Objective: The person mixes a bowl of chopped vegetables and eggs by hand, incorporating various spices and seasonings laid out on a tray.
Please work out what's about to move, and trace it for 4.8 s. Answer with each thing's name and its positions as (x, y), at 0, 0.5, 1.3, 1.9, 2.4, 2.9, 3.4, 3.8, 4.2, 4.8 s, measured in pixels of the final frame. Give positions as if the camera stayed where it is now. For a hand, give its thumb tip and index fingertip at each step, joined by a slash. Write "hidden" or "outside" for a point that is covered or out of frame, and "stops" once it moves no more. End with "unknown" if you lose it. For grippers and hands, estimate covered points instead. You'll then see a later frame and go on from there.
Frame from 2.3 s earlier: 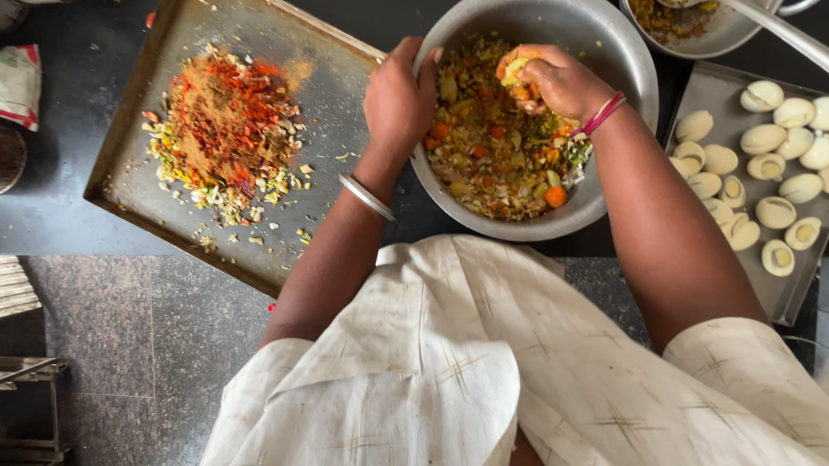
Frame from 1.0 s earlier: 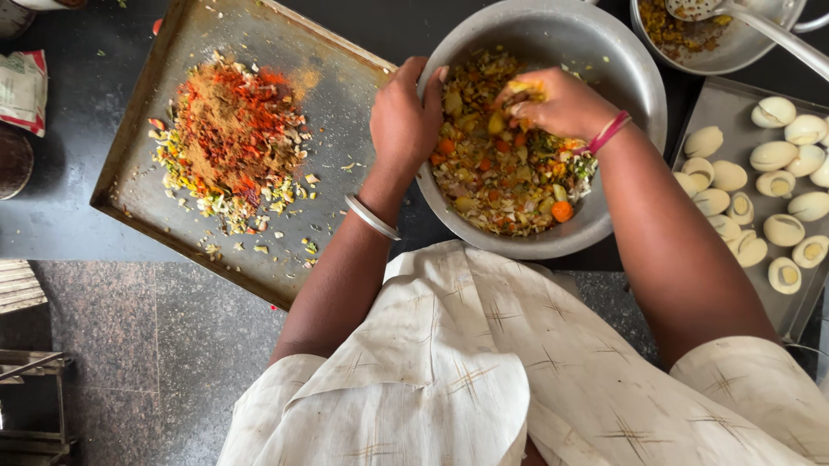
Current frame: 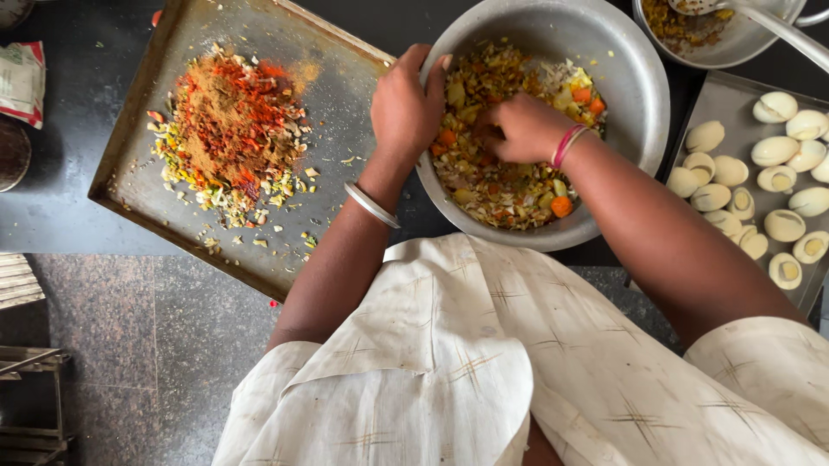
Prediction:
left hand: (442, 56)/(429, 54) (438, 66)/(425, 70) (434, 63)/(422, 69) (431, 62)/(419, 65) stops
right hand: (486, 143)/(476, 134) (508, 98)/(502, 80) (515, 120)/(501, 104) (519, 133)/(519, 126) (517, 130)/(518, 124) (504, 106)/(507, 102) (518, 79)/(514, 79) (516, 101)/(502, 110) (524, 88)/(505, 95) (514, 80)/(490, 81)

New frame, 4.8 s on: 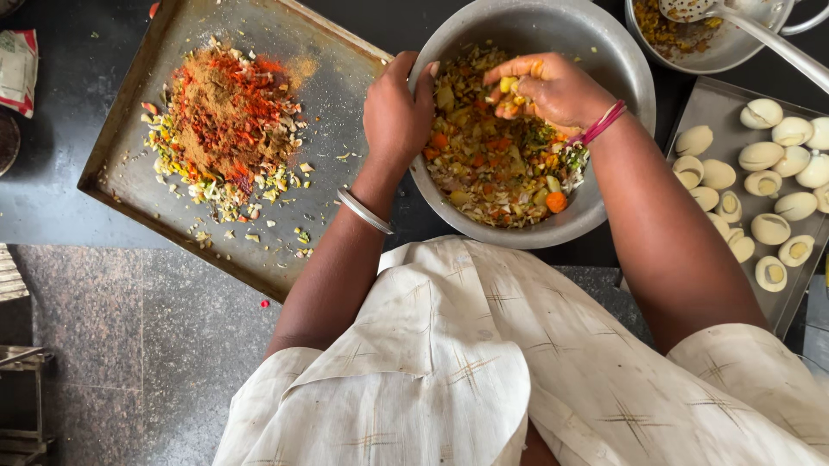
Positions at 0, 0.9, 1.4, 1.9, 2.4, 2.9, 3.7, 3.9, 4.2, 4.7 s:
large steel mixing bowl: (532, 120) (535, 121) (531, 126) (533, 124) (528, 125) (516, 135) (530, 139) (529, 141) (518, 143) (528, 137)
yellow chopped vegetable mixture: (501, 141) (504, 141) (499, 144) (501, 142) (509, 143) (500, 147) (508, 150) (514, 158) (499, 155) (512, 159)
left hand: (431, 65)/(417, 60) (436, 65)/(423, 63) (435, 63)/(421, 60) (435, 66)/(419, 62) (428, 66)/(418, 65) (425, 65)/(415, 50) (431, 71)/(421, 57) (436, 66)/(425, 51) (432, 72)/(427, 61) (442, 62)/(435, 54)
right hand: (512, 82)/(488, 82) (533, 69)/(502, 74) (520, 96)/(493, 102) (527, 99)/(503, 93) (457, 189)/(458, 184) (494, 211)/(459, 204) (520, 78)/(516, 61) (451, 131)/(456, 124) (509, 238)/(481, 220) (473, 157)/(474, 144)

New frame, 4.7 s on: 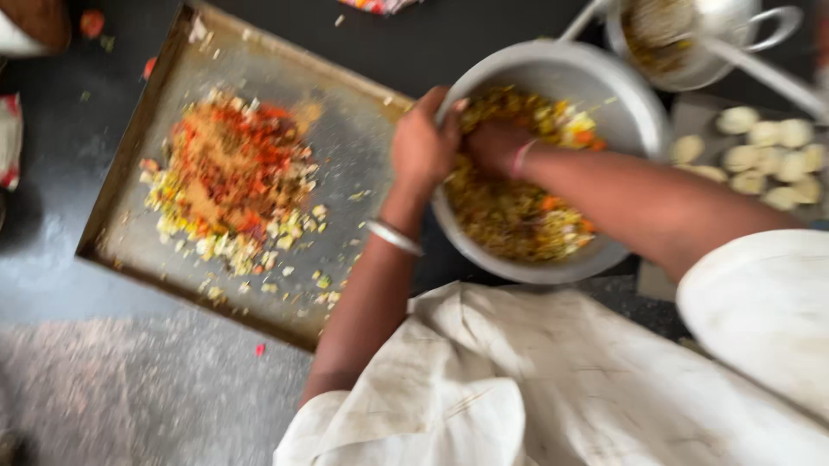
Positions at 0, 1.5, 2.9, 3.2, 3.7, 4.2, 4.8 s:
right hand: (481, 181)/(479, 168) (517, 143)/(504, 109) (541, 105)/(522, 79) (533, 121)/(521, 87) (520, 113)/(523, 98) (538, 122)/(526, 103) (521, 120)/(506, 104)

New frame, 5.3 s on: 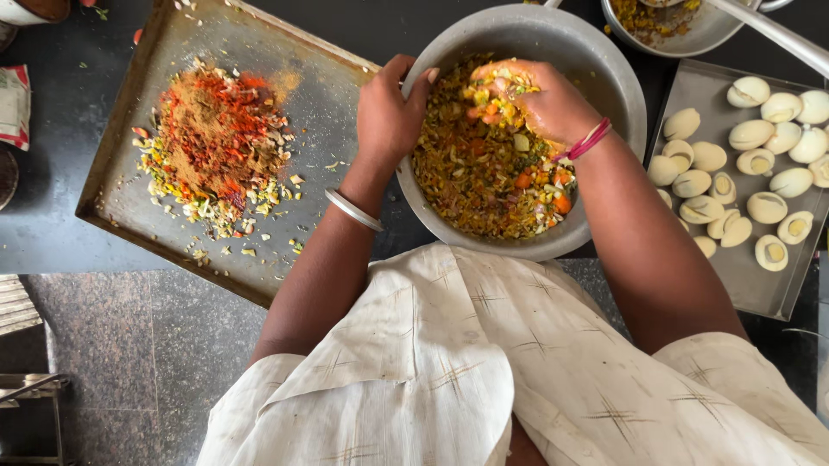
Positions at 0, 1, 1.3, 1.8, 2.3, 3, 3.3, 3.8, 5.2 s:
yellow chopped vegetable mixture: (491, 151) (491, 149) (491, 150) (494, 147) (491, 152) (489, 149) (492, 148) (494, 152) (506, 163)
left hand: (432, 68)/(419, 70) (432, 65)/(419, 63) (436, 68)/(424, 66) (434, 68)/(421, 64) (434, 69)/(420, 65) (430, 70)/(415, 69) (431, 70)/(420, 66) (431, 64)/(425, 49) unknown
right hand: (490, 87)/(475, 74) (518, 117)/(488, 85) (522, 117)/(477, 102) (495, 116)/(479, 99) (515, 117)/(481, 102) (526, 109)/(502, 93) (521, 109)/(512, 64) (480, 218)/(477, 214) (462, 201)/(461, 191)

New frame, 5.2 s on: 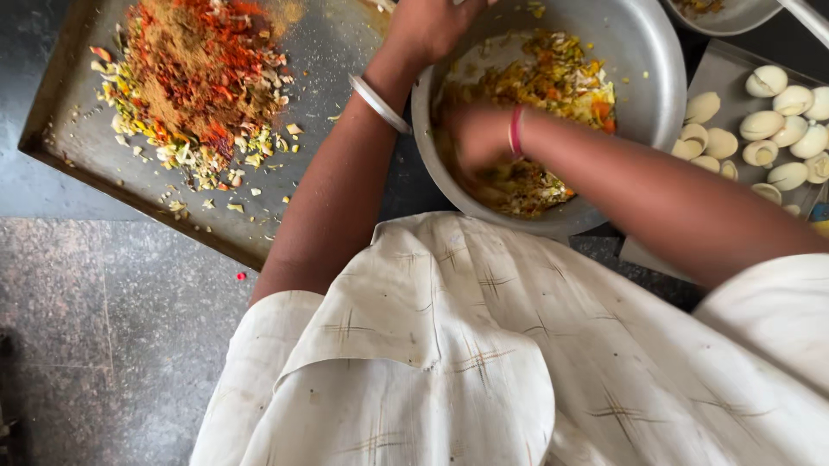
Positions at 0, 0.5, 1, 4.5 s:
yellow chopped vegetable mixture: (525, 123) (510, 120) (517, 107) (508, 109)
right hand: (476, 160)/(474, 151) (484, 131)/(443, 114) (493, 59)/(510, 45) (493, 91)/(474, 73)

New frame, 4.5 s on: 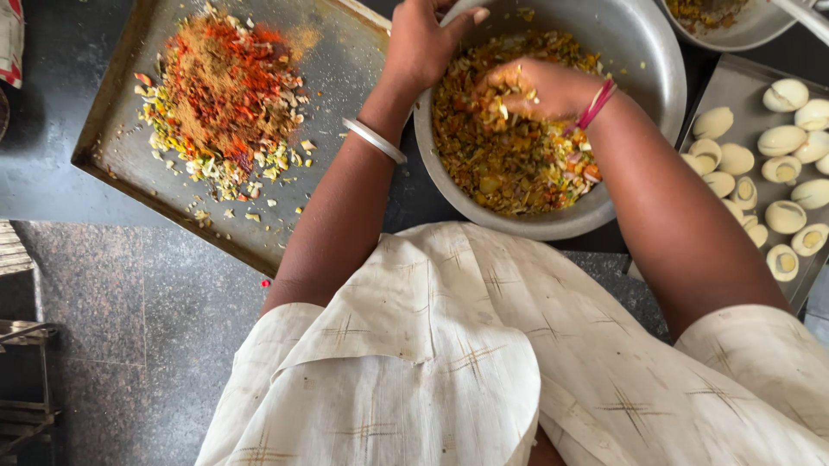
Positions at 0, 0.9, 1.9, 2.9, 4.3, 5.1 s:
right hand: (499, 108)/(482, 91) (510, 101)/(496, 100) (526, 96)/(507, 90) (491, 105)/(483, 86) (496, 115)/(468, 113) (489, 108)/(478, 104)

